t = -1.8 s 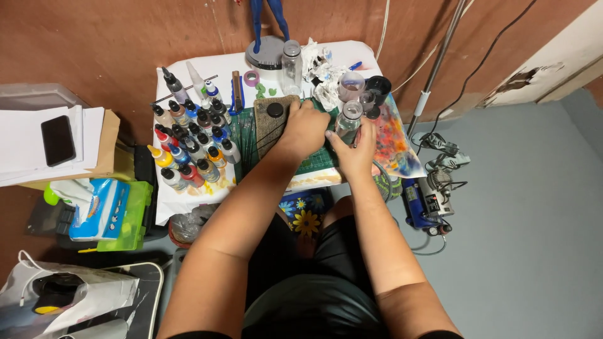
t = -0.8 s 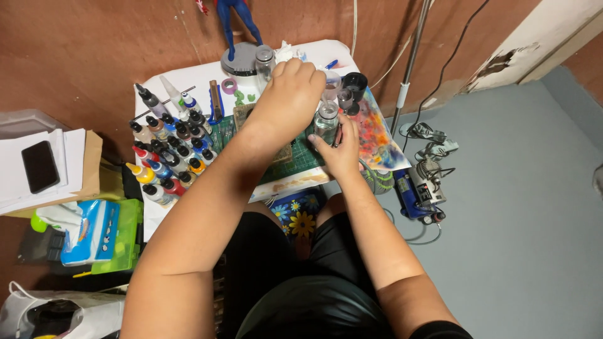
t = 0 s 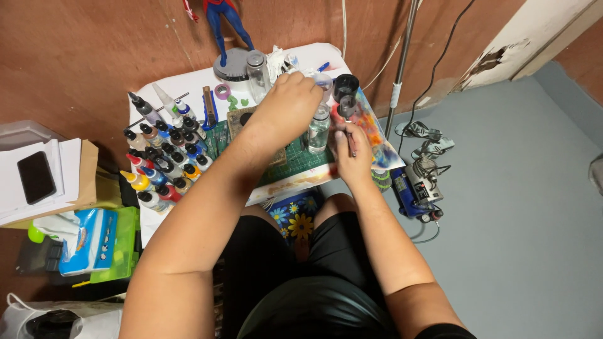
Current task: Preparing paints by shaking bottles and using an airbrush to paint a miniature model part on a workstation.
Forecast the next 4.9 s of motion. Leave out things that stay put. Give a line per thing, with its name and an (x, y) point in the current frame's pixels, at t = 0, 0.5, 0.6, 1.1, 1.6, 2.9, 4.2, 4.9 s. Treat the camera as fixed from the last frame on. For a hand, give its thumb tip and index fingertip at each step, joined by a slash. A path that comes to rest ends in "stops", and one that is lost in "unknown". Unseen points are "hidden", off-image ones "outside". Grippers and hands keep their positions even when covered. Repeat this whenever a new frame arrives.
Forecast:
clear plastic dropper: hidden hidden hidden hidden hidden (321, 97) (342, 106) (284, 119)
left hand: (311, 97)/(311, 100) (307, 79)/(315, 78) (318, 85)/(324, 86) (329, 98)/(338, 98) (323, 87)/(328, 90) (308, 83)/(313, 80) (327, 95)/(332, 97) (284, 125)/(280, 121)
right hand: (338, 132)/(338, 126) (344, 144)/(339, 141) (343, 144)/(338, 141) (345, 144)/(340, 142) (348, 143)/(343, 141) (344, 142)/(341, 138) (344, 142)/(340, 139) (352, 137)/(347, 133)

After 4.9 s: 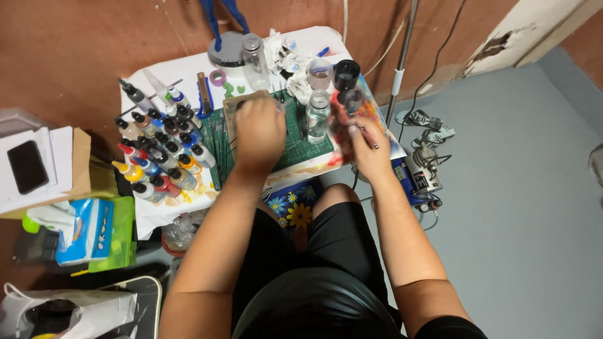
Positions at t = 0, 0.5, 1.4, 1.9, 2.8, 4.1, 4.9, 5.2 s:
clear plastic bottle of liquid: (318, 117) (318, 117) (318, 117) (323, 116) (333, 116) (330, 111) stops
black screw cap: hidden (343, 98) (363, 100) (378, 102) (322, 98) stops
airbrush with red handle and paint cup: (357, 125) (380, 122) (413, 134) (414, 135) (341, 112) (338, 109) stops
clear plastic dropper: (282, 106) (284, 111) (287, 118) hidden hidden hidden hidden hidden
left hand: (282, 113)/(278, 109) (293, 132)/(292, 136) (355, 93)/(355, 95) (374, 106)/(366, 106) (332, 102)/(318, 89) (327, 104)/(324, 87) stops
right hand: (352, 126)/(348, 121) (377, 127)/(384, 114) (407, 133)/(405, 122) (409, 134)/(405, 126) (314, 132)/(334, 106) (307, 121)/(329, 102) (309, 118)/(328, 101) (312, 115)/(329, 102)

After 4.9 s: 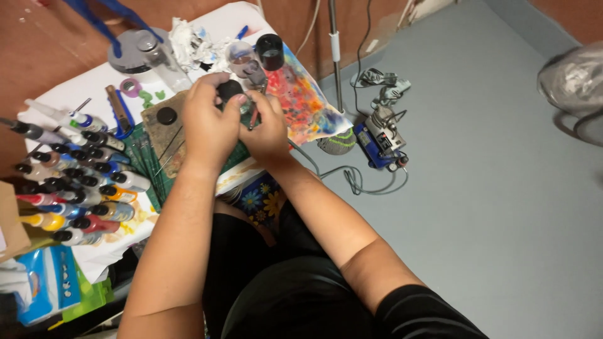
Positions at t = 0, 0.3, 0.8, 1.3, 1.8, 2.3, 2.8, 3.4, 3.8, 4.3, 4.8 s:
left hand: (242, 98)/(227, 78) (241, 100)/(227, 80) (244, 97)/(234, 75) (251, 98)/(218, 88) (244, 98)/(225, 84) (247, 102)/(216, 94) (234, 104)/(221, 68) (234, 103)/(226, 82) (238, 101)/(225, 85) (249, 100)/(219, 87) (244, 99)/(220, 86)
right hand: (232, 114)/(246, 93) (232, 112)/(246, 93) (232, 117)/(246, 93) (234, 119)/(247, 100) (232, 116)/(247, 95) (236, 118)/(249, 98) (235, 117)/(249, 95) (233, 119)/(248, 95) (233, 118)/(248, 95) (233, 124)/(248, 110) (234, 121)/(247, 103)

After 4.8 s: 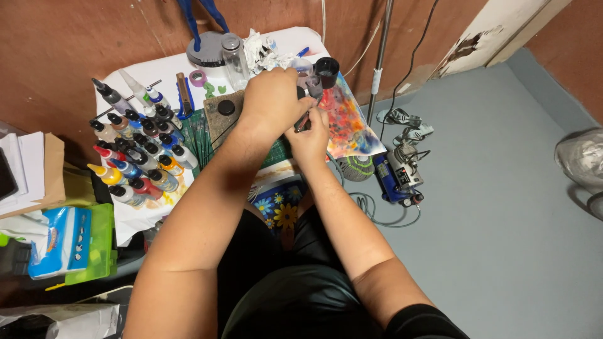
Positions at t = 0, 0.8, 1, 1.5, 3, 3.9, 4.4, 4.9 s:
black screw cap: (301, 93) (296, 94) (296, 96) (296, 95) (298, 96) (298, 95) (294, 96) (288, 96)
left hand: (307, 102)/(289, 87) (298, 106)/(289, 93) (298, 103)/(294, 88) (298, 102)/(298, 84) (299, 102)/(305, 88) (302, 103)/(296, 84) (308, 109)/(295, 84) (302, 105)/(290, 91)

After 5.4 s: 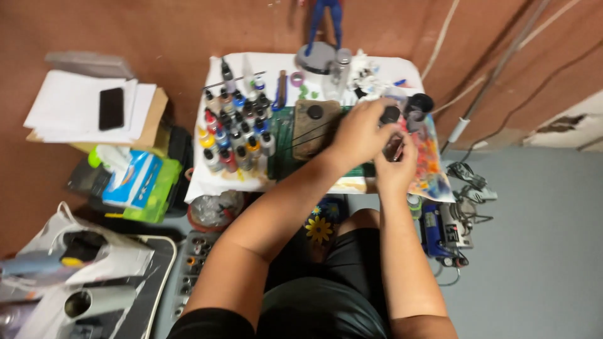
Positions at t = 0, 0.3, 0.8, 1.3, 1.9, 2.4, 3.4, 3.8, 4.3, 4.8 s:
clear plastic bottle of liquid: (390, 137) (400, 74) (395, 55) (391, 58) (387, 61) stops
black screw cap: (390, 115) (411, 49) (404, 27) (410, 31) (401, 31) (401, 31) (401, 31) (401, 31) hidden hidden
airbrush with red handle and paint cup: (405, 135) (416, 154) (432, 167) (428, 169) (422, 177) (425, 179) (423, 181) (428, 150) (406, 123) (405, 123)
left hand: (399, 128)/(394, 101) (416, 64)/(413, 35) (403, 36)/(404, 21) (411, 41)/(412, 9) (336, 227)/(330, 226) (335, 223)/(326, 226) (332, 222)/(325, 224) stops
right hand: (375, 144)/(397, 133) (409, 154)/(409, 145) (425, 169)/(418, 164) (421, 167)/(412, 169) (418, 179)/(406, 178) (421, 178)/(409, 179) (415, 179)/(408, 181) (424, 152)/(432, 139) (402, 126)/(401, 119) (402, 125)/(401, 120)

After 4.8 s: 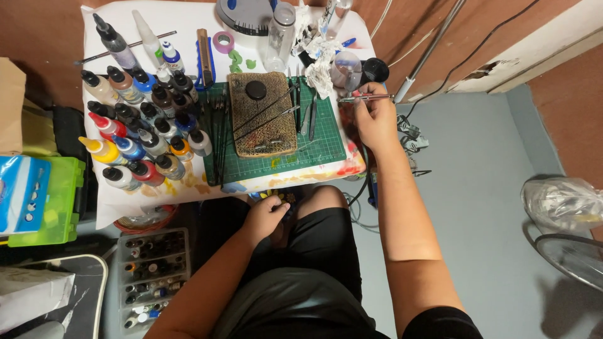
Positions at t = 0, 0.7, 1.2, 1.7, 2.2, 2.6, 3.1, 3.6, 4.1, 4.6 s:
airbrush with red handle and paint cup: (364, 98) (364, 97) (364, 97) (365, 105) (364, 104) (365, 103) (364, 106) (365, 101) (377, 95) (381, 93)
right hand: (360, 100)/(359, 94) (363, 99)/(363, 93) (364, 99)/(365, 93) (362, 108)/(363, 100) (361, 106)/(361, 97) (363, 104)/(363, 96) (361, 107)/(362, 99) (362, 103)/(362, 97) (374, 96)/(376, 87) (377, 95)/(380, 87)

